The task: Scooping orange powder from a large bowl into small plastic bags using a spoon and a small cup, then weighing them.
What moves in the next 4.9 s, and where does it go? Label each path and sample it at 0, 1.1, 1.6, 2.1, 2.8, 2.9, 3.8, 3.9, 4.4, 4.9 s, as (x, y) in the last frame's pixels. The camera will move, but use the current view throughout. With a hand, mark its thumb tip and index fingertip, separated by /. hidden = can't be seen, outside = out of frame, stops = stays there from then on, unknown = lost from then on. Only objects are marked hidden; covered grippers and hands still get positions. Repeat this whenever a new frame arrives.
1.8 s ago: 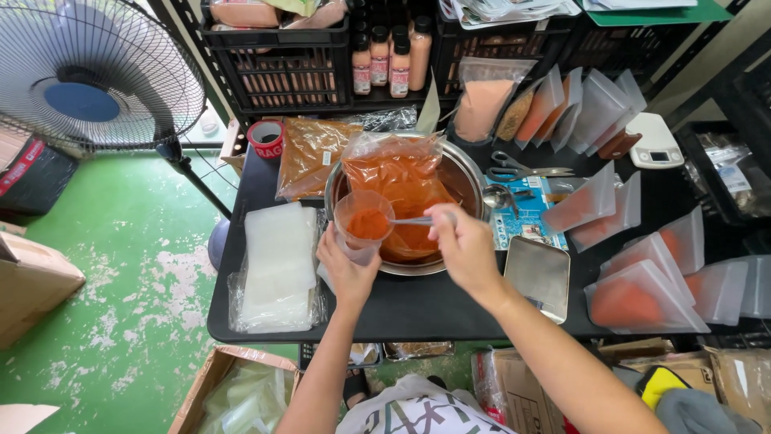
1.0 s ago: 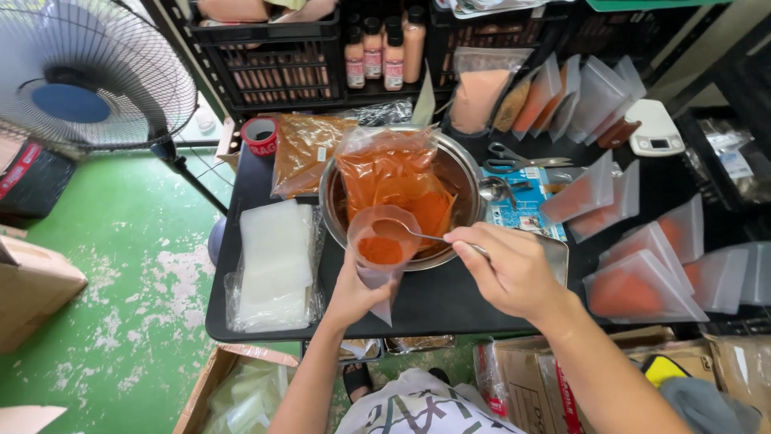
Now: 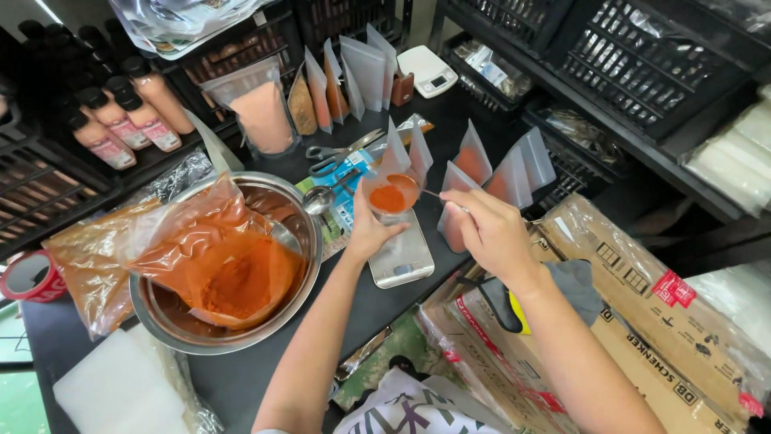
metal spoon: (434, 194) (428, 192) (421, 190) (422, 195) (419, 196) (422, 194) (271, 261) (262, 265) (292, 261) (403, 235)
small clear plastic funnel cup: (392, 193) (390, 186) (388, 179) (389, 179) (389, 180) (388, 178) (168, 185) (160, 194) (181, 194) (311, 163)
left hand: (410, 228)/(363, 176) (403, 215)/(360, 141) (396, 208)/(358, 131) (392, 209)/(359, 132) (393, 208)/(360, 132) (393, 207)/(359, 132) (190, 212)/(102, 167) (188, 220)/(84, 176) (205, 225)/(110, 169) (320, 199)/(259, 129)
right hand: (446, 204)/(436, 200) (447, 197)/(433, 193) (438, 196)/(426, 196) (430, 201)/(421, 199) (428, 202)/(418, 200) (432, 201)/(421, 198) (269, 258)/(267, 256) (259, 264)/(255, 266) (310, 258)/(295, 263) (456, 211)/(443, 212)

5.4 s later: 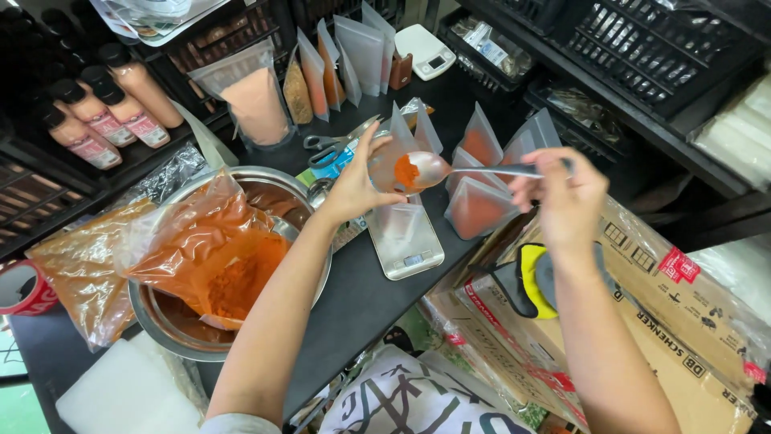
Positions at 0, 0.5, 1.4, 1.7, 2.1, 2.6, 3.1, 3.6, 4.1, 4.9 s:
metal spoon: (476, 170) (437, 196) (324, 237) (272, 266) (264, 274) (272, 298) (295, 305) stops
small clear plastic funnel cup: (399, 168) (402, 173) (271, 160) (227, 182) (230, 179) (148, 213) (185, 323) stops
frosted zip pouch: (399, 219) (399, 219) (399, 219) (399, 219) (399, 219) (399, 219) (395, 208) (363, 279) (355, 288) (367, 323)
left hand: (406, 204)/(376, 120) (407, 209)/(383, 123) (291, 195)/(217, 127) (251, 214)/(171, 151) (253, 213)/(175, 149) (193, 237)/(64, 197) (221, 330)/(137, 326) (254, 307)/(194, 280) (350, 307)/(325, 274) (353, 299)/(358, 305)
right hand: (544, 156)/(526, 156) (455, 207)/(442, 206) (366, 223)/(355, 225) (300, 262)/(294, 260) (293, 270)/(286, 266) (283, 302)/(275, 294) (410, 214)/(411, 209) (384, 275)/(379, 278) (348, 298)/(344, 260) (361, 297)/(363, 300)

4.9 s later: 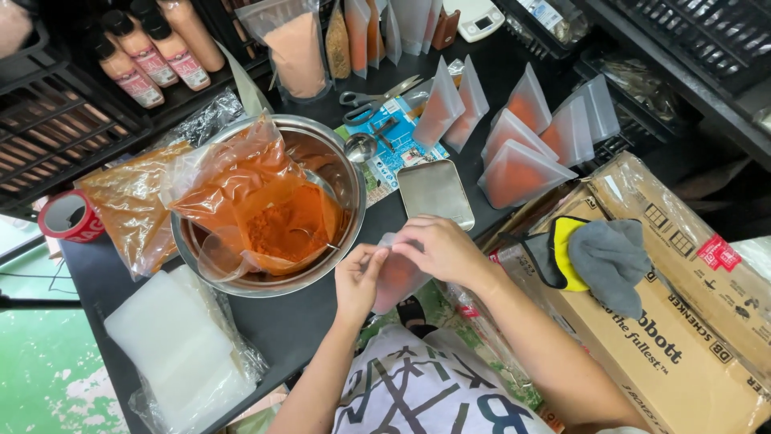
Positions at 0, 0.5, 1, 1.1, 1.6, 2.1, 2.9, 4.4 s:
frosted zip pouch: (398, 274) (410, 249) (442, 184) (441, 186) (442, 179) (441, 178) (420, 132) (402, 123)
left hand: (385, 249)/(390, 255) (384, 225)/(393, 228) (414, 169)/(419, 166) (416, 174)/(416, 164) (422, 186)/(400, 162) (420, 190)/(396, 164) (398, 249)/(390, 218) (222, 363)/(218, 356)
right hand: (395, 246)/(396, 249) (457, 231)/(465, 233) (481, 173)/(482, 173) (484, 180)/(486, 174) (480, 180)/(496, 144) (472, 177)/(470, 157) (431, 133)/(432, 138) (247, 334)/(242, 329)

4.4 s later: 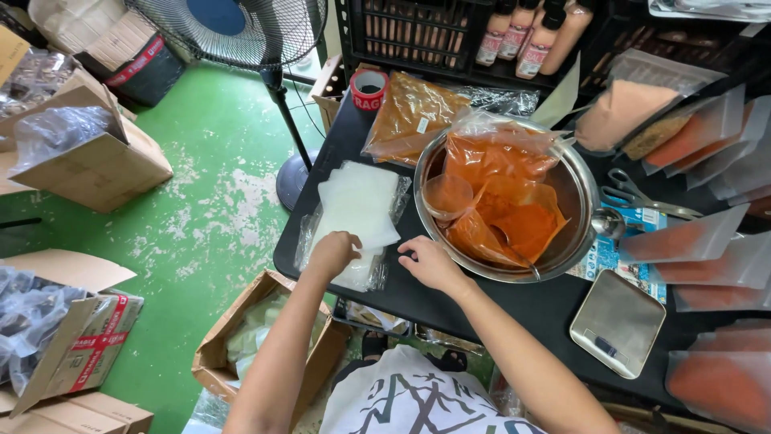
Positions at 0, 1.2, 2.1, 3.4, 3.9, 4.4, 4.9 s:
frosted zip pouch: (359, 215) (359, 211) (361, 210) (407, 187) (489, 183) (564, 204) (594, 229)
left hand: (357, 256)/(359, 249) (370, 235)/(367, 237) (354, 218)/(357, 216) (349, 189)/(341, 178) (428, 163)/(416, 146) (504, 173)/(498, 152) (530, 192)/(527, 168)
right hand: (402, 258)/(399, 251) (375, 236)/(398, 228) (363, 216)/(362, 219) (429, 205)/(434, 191) (513, 209)/(519, 199) (580, 238)/(596, 213) (604, 259)/(628, 236)

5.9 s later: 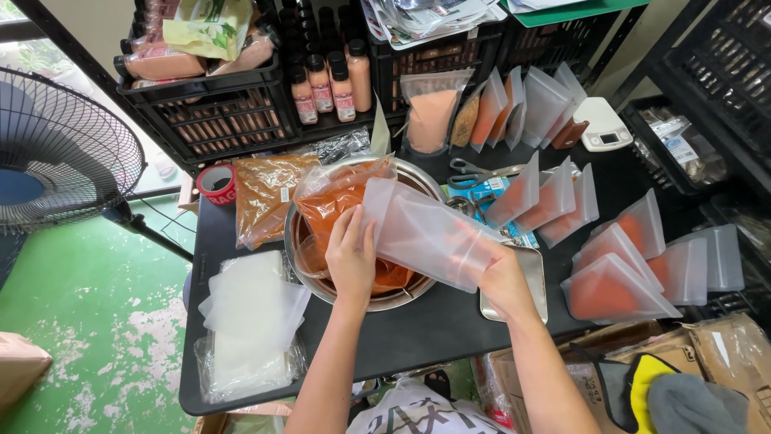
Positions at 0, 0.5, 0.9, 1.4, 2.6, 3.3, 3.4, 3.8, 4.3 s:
metal spoon: (406, 292) (406, 292) (406, 292) (406, 292) hidden hidden hidden (385, 269) (395, 255)
small clear plastic funnel cup: (313, 256) (313, 256) (313, 256) (313, 256) (325, 250) (288, 262) (302, 256) (305, 256) (308, 264)
frosted zip pouch: (430, 233) (437, 239) (429, 245) (428, 240) (251, 307) (314, 306) (316, 307) (321, 307) (324, 310)
left hand: (372, 221)/(361, 205) (378, 228)/(377, 219) (369, 235)/(370, 218) (369, 233)/(369, 229) (286, 306)/(208, 288) (343, 291)/(259, 263) (344, 291)/(258, 264) (348, 290)/(267, 262) (353, 297)/(276, 272)
right hand: (438, 261)/(450, 231) (441, 264)/(451, 226) (456, 268)/(460, 231) (445, 265)/(450, 231) (331, 277)/(328, 276) (322, 277)/(310, 249) (367, 275)/(362, 234) (398, 269)/(397, 264) (426, 257)/(418, 253)

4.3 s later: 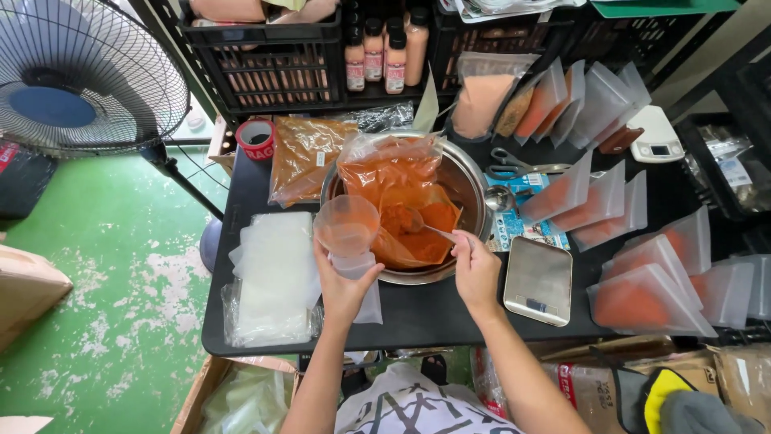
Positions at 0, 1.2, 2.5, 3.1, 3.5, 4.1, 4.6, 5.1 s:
metal spoon: (436, 230) (448, 224) (460, 219) (451, 240) (471, 225) (407, 246) (399, 268) (396, 280)
small clear plastic funnel cup: (347, 227) (384, 229) (364, 243) (354, 245) (362, 237) (365, 235) (363, 251) (355, 272)
frosted zip pouch: (357, 274) (360, 265) (361, 278) (353, 279) (353, 272) (358, 270) (359, 285) (340, 283)
left hand: (387, 265)/(314, 230) (402, 272)/(344, 228) (391, 270)/(326, 248) (383, 269)/(317, 251) (385, 266)/(327, 244) (391, 264)/(328, 244) (389, 268)/(325, 254) (384, 287)/(320, 273)
right hand: (462, 238)/(454, 234) (501, 220)/(482, 218) (464, 234)/(464, 228) (485, 240)/(471, 239) (517, 223)/(501, 220) (437, 250)/(420, 248) (428, 278)/(412, 276) (433, 299)/(420, 289)

